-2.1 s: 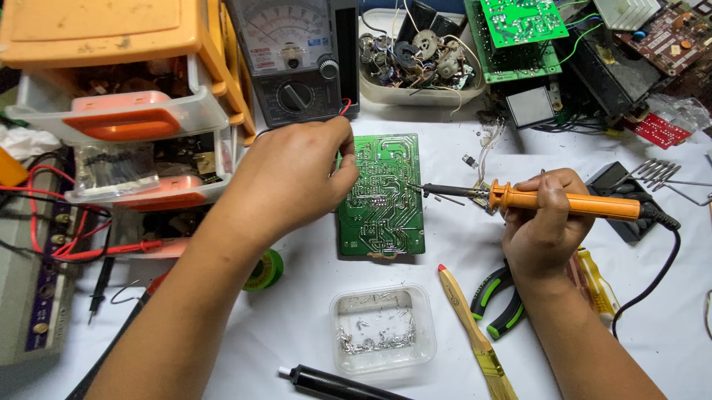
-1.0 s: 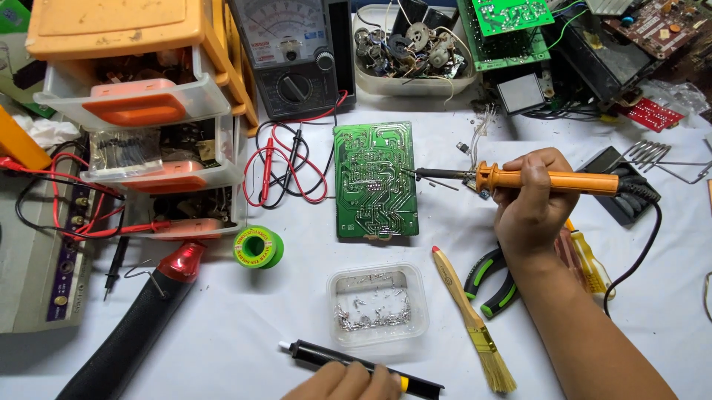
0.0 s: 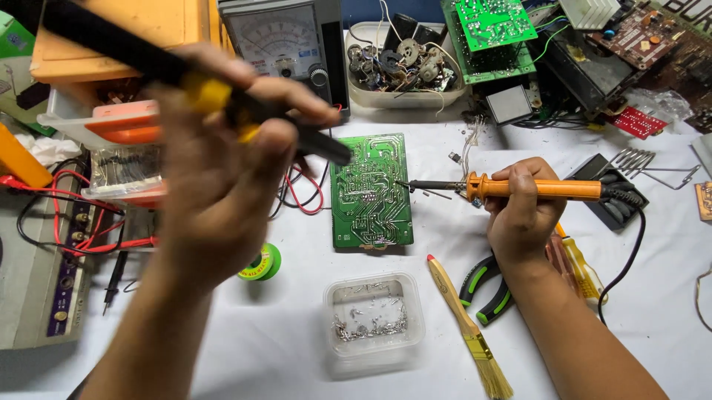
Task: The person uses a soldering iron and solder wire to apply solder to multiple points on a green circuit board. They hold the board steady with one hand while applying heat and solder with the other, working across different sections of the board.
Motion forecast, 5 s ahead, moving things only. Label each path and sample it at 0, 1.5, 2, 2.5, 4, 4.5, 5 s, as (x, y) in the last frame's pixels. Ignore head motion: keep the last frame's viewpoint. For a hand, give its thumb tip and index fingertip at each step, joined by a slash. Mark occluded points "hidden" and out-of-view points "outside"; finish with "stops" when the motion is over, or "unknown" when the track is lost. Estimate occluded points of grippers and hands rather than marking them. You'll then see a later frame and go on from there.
black and yellow desoldering pump: (206, 89) (334, 123) (339, 125) (349, 136) (290, 111) (300, 262) (300, 287)
left hand: (280, 133)/(247, 88) (350, 134)/(349, 111) (356, 137)/(357, 123) (369, 148)/(375, 142) (304, 110)/(289, 71) (199, 241)/(312, 296) (304, 296)/(317, 312)
right hand: (519, 172)/(502, 184) (515, 174)/(500, 186) (518, 172)/(499, 185) (516, 173)/(498, 187) (536, 165)/(519, 179) (533, 164)/(514, 179) (531, 166)/(509, 180)

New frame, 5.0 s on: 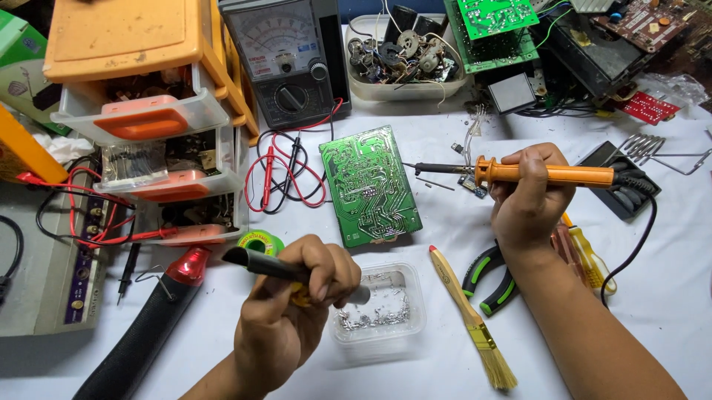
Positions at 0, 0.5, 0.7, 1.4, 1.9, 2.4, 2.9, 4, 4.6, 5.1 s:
black and yellow desoldering pump: (298, 274) (305, 247) (300, 263) (295, 135) (331, 90) (326, 95) (326, 96) (323, 95) (259, 61) (273, 331)
left hand: (296, 279)/(311, 296) (332, 273)/(318, 251) (192, 265)/(301, 287) (322, 151)/(327, 132) (350, 100)/(346, 63) (348, 104)/(348, 90) (348, 105)/(346, 90) (346, 106)/(344, 90) (288, 79)/(261, 19) (286, 351)/(273, 301)
right hand: (532, 154)/(510, 168) (529, 155)/(510, 169) (529, 155)/(509, 169) (525, 156)/(505, 171) (516, 159)/(498, 174) (511, 160)/(495, 176) (511, 162)/(496, 176) (519, 163)/(503, 176) (526, 157)/(509, 172) (522, 155)/(503, 170)

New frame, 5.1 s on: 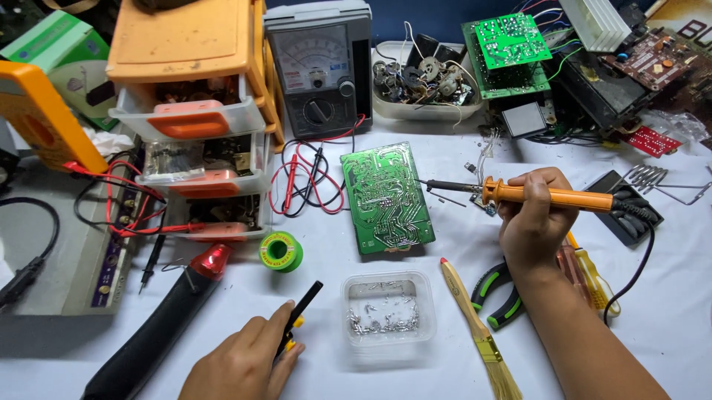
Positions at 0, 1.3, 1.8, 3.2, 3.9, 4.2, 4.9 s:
thin piece of solder wire: hidden (380, 183) (398, 180) stops
left hand: (296, 352)/(288, 302) (359, 172)/(359, 177) (377, 172)/(378, 173) (376, 184)/(376, 185) stops

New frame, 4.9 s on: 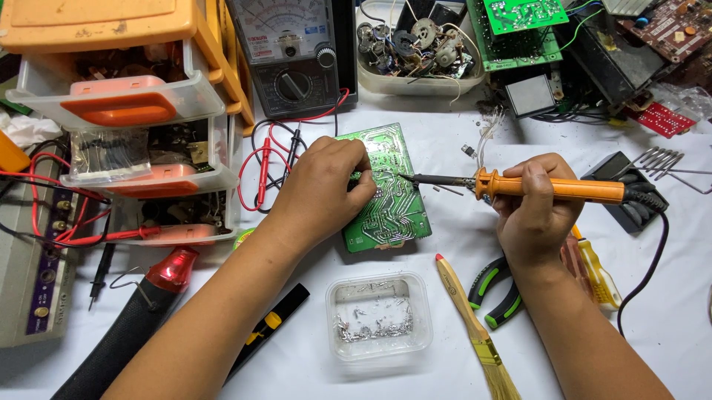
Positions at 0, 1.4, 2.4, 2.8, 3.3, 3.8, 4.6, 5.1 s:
orange soldering iron: (520, 187) (519, 186) (526, 187) (526, 187) (527, 186) (516, 197) (510, 199) (518, 202)
right hand: (531, 166)/(507, 178) (533, 169)/(514, 181) (540, 170)/(519, 182) (542, 171)/(521, 181) (544, 166)/(516, 179) (528, 177)/(502, 187) (525, 181)/(501, 190) (531, 184)/(509, 195)

